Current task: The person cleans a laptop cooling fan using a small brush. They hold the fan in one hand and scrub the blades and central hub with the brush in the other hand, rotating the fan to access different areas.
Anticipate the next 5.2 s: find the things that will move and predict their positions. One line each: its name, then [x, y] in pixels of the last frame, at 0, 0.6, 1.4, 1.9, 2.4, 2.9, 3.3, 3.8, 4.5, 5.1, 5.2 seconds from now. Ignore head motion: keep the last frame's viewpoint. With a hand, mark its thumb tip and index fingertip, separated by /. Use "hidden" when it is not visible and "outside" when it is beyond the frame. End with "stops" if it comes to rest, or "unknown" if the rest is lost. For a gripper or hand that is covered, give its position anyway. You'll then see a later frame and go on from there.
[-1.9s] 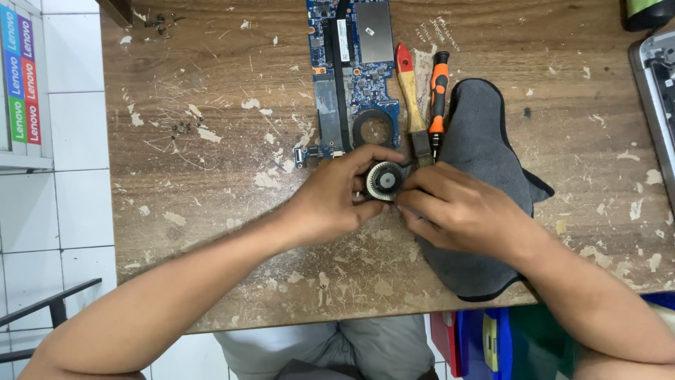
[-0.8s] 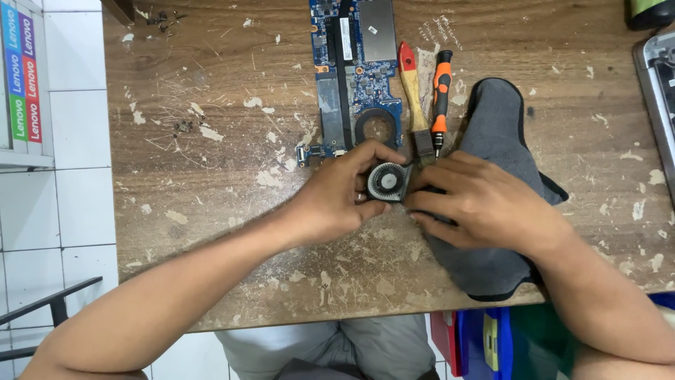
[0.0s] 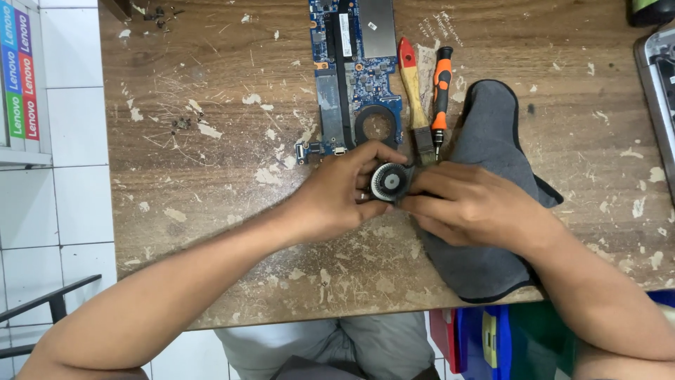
gray cloth with black trim: [488, 191] [498, 189] [493, 192] [493, 191] [495, 192] [495, 193] [494, 194] [492, 193] [479, 198] stops
right hand: [409, 204]/[415, 210] [419, 195]/[427, 197] [416, 185]/[420, 188] [416, 179]/[423, 184] [410, 190]/[420, 194] [408, 196]/[419, 200] [407, 194]/[420, 199] [402, 200]/[418, 208] [399, 196]/[398, 192] [386, 195]/[387, 191] [395, 186]/[396, 179]

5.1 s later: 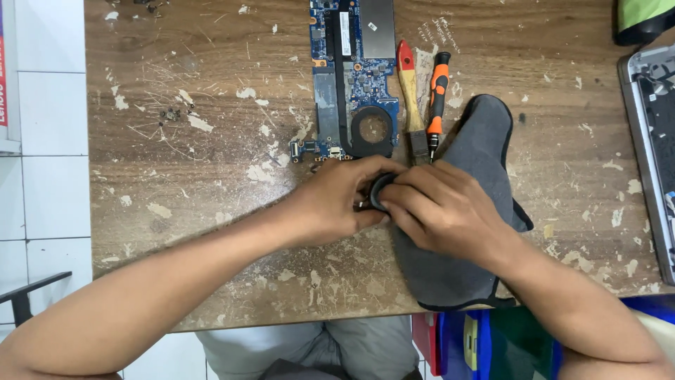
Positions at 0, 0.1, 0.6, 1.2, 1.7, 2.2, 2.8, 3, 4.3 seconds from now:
gray cloth with black trim: [464, 204] [468, 204] [476, 204] [482, 202] [479, 204] [473, 204] [467, 206] [465, 205] [474, 206]
right hand: [382, 197]/[382, 192] [390, 189]/[392, 181] [397, 186]/[404, 181] [397, 191]/[407, 188] [398, 186]/[406, 184] [396, 193]/[400, 187] [394, 185]/[396, 180] [388, 191]/[391, 186] [391, 204]/[390, 196]

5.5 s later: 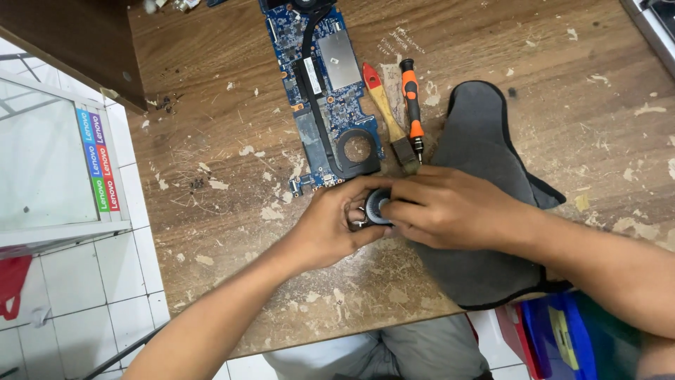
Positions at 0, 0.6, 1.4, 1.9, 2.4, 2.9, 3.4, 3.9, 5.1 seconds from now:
right hand: [392, 214]/[393, 215] [391, 215]/[393, 218] [391, 207]/[388, 207] [387, 218]/[388, 221] [397, 196]/[393, 198] [393, 210]/[390, 213] [392, 208]/[386, 209] [389, 207]/[380, 207] [413, 219]/[410, 221]

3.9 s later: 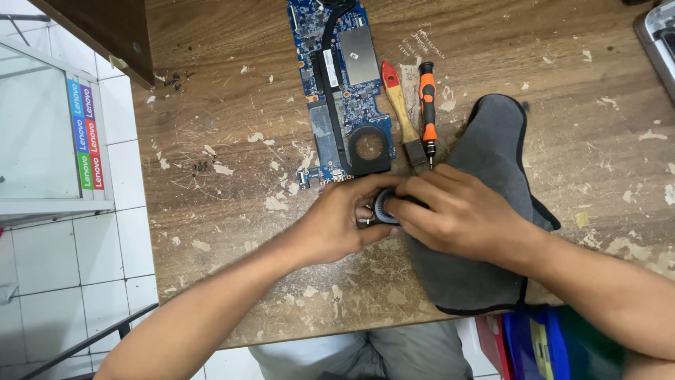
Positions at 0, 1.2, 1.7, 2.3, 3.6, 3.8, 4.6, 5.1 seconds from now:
left hand: [397, 232]/[406, 181] [393, 230]/[406, 180] [395, 230]/[407, 180] [393, 229]/[405, 179] [395, 231]/[404, 182] [392, 226]/[404, 176] [382, 217]/[407, 178] [372, 212]/[399, 182]
right hand: [398, 207]/[389, 206] [420, 222]/[417, 223] [409, 218]/[406, 217] [401, 219]/[395, 214] [394, 211]/[402, 207] [388, 221]/[396, 217] [389, 217]/[399, 221] [388, 206]/[403, 211]

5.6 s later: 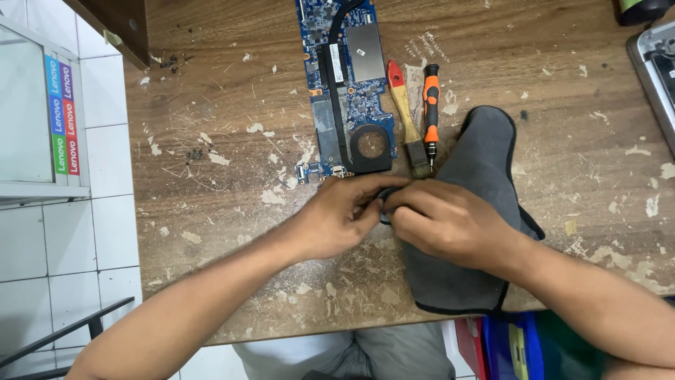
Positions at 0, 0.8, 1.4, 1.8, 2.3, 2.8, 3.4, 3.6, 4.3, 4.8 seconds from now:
gray cloth with black trim: [471, 211] [475, 210] [480, 211] [484, 209] [482, 210] [484, 207] [486, 207] [484, 207] [471, 210] [469, 211]
right hand: [385, 217]/[398, 221] [391, 212]/[402, 215] [396, 216]/[406, 218] [401, 205]/[412, 209] [397, 219]/[407, 221] [401, 207]/[418, 209] [405, 211]/[410, 211] [401, 209]/[411, 207] [385, 202]/[402, 207] [385, 202]/[400, 206]

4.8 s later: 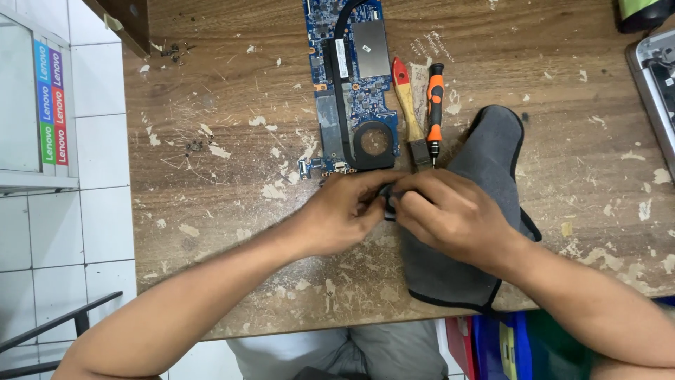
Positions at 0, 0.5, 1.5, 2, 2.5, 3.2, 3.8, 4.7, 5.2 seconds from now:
left hand: [379, 203]/[402, 176] [380, 198]/[404, 178] [380, 194]/[406, 180] [383, 190]/[406, 174] [382, 189]/[407, 174] [378, 191]/[406, 177] [376, 193]/[403, 179] [385, 194]/[409, 171] [377, 210]/[402, 173]
right hand: [387, 199]/[402, 203] [398, 202]/[412, 206] [394, 195]/[409, 204] [383, 209]/[403, 219] [392, 204]/[414, 209] [397, 201]/[420, 212] [402, 200]/[419, 212] [392, 194]/[415, 210] [393, 191]/[419, 210]

